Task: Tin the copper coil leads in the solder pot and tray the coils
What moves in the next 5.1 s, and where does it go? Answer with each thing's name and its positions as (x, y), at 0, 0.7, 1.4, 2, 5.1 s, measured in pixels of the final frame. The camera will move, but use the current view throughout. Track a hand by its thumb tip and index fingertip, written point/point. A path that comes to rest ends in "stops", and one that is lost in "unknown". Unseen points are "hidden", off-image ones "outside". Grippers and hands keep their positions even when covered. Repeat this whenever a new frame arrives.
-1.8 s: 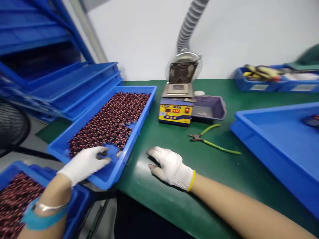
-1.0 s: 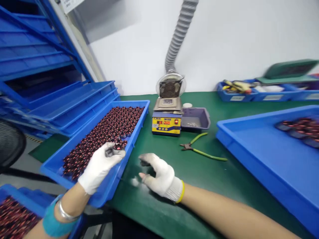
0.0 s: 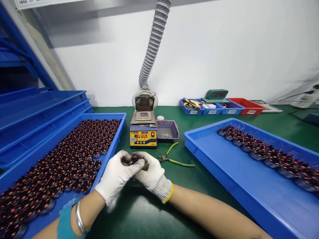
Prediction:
copper wire coil: (135, 160) (132, 171) (131, 173) (135, 172) hidden
left hand: (143, 160)/(131, 159) (124, 147)/(130, 142) (123, 146)/(118, 152) (112, 141)/(111, 149) (140, 190)/(137, 188)
right hand: (131, 171)/(132, 154) (128, 185)/(125, 168) (129, 188)/(127, 170) (133, 189)/(128, 171) unknown

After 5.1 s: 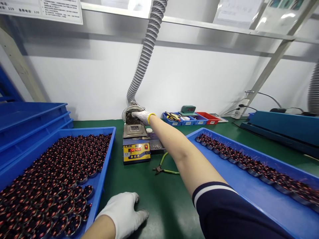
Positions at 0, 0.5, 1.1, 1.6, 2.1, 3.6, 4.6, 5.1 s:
copper wire coil: hidden (147, 144) (198, 170) (186, 160) (178, 163) (141, 122) outside hidden
left hand: (143, 208)/(138, 208) (144, 208)/(137, 203) (143, 213)/(138, 203) (147, 217)/(144, 209) (146, 222)/(144, 209) (148, 220)/(143, 211) unknown

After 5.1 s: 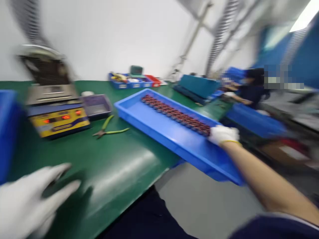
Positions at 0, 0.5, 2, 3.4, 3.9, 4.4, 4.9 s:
copper wire coil: hidden outside (40, 150) (56, 127) (43, 68) (32, 71) (29, 65)

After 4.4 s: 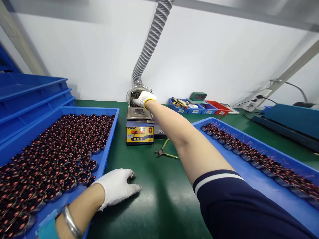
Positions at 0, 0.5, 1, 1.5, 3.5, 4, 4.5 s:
copper wire coil: (134, 100) (135, 97) (148, 117) hidden outside hidden hidden
right hand: (134, 100)/(140, 96) (134, 96)/(140, 93) (147, 119)/(142, 111) unknown

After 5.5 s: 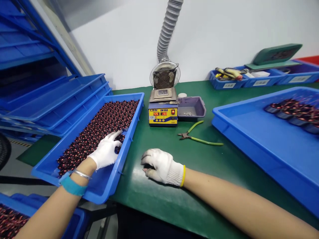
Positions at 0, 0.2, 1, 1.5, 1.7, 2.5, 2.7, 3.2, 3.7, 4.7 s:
copper wire coil: (119, 140) (112, 141) (153, 143) (159, 134) (158, 140) (161, 136) (159, 137) (154, 142) (156, 142) (158, 137)
left hand: (121, 152)/(120, 147) (118, 145)/(115, 139) (154, 148)/(145, 120) (158, 151)/(150, 124) (160, 150)/(145, 117) (144, 131)/(142, 124) (163, 151)/(155, 126) (142, 125)/(148, 129) (148, 142)/(138, 149) (147, 140)/(144, 141)
right hand: (145, 169)/(142, 165) (144, 167)/(140, 156) (150, 149)/(151, 134) (155, 140)/(155, 124) (155, 144)/(152, 128) (155, 140)/(156, 125) (152, 140)/(154, 127) (149, 147)/(150, 132) (150, 150)/(149, 133) (154, 142)/(153, 129)

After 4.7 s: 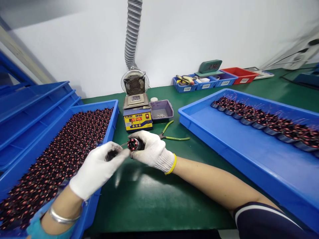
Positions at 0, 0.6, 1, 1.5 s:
copper wire coil: (134, 144) (145, 107) (129, 80) (127, 87)
left hand: (122, 150)/(119, 152) (134, 163)/(132, 164) (133, 171)/(133, 163) (133, 169)/(134, 161)
right hand: (130, 150)/(128, 136) (144, 113)/(138, 100) (132, 82)/(131, 78) (130, 89)/(130, 84)

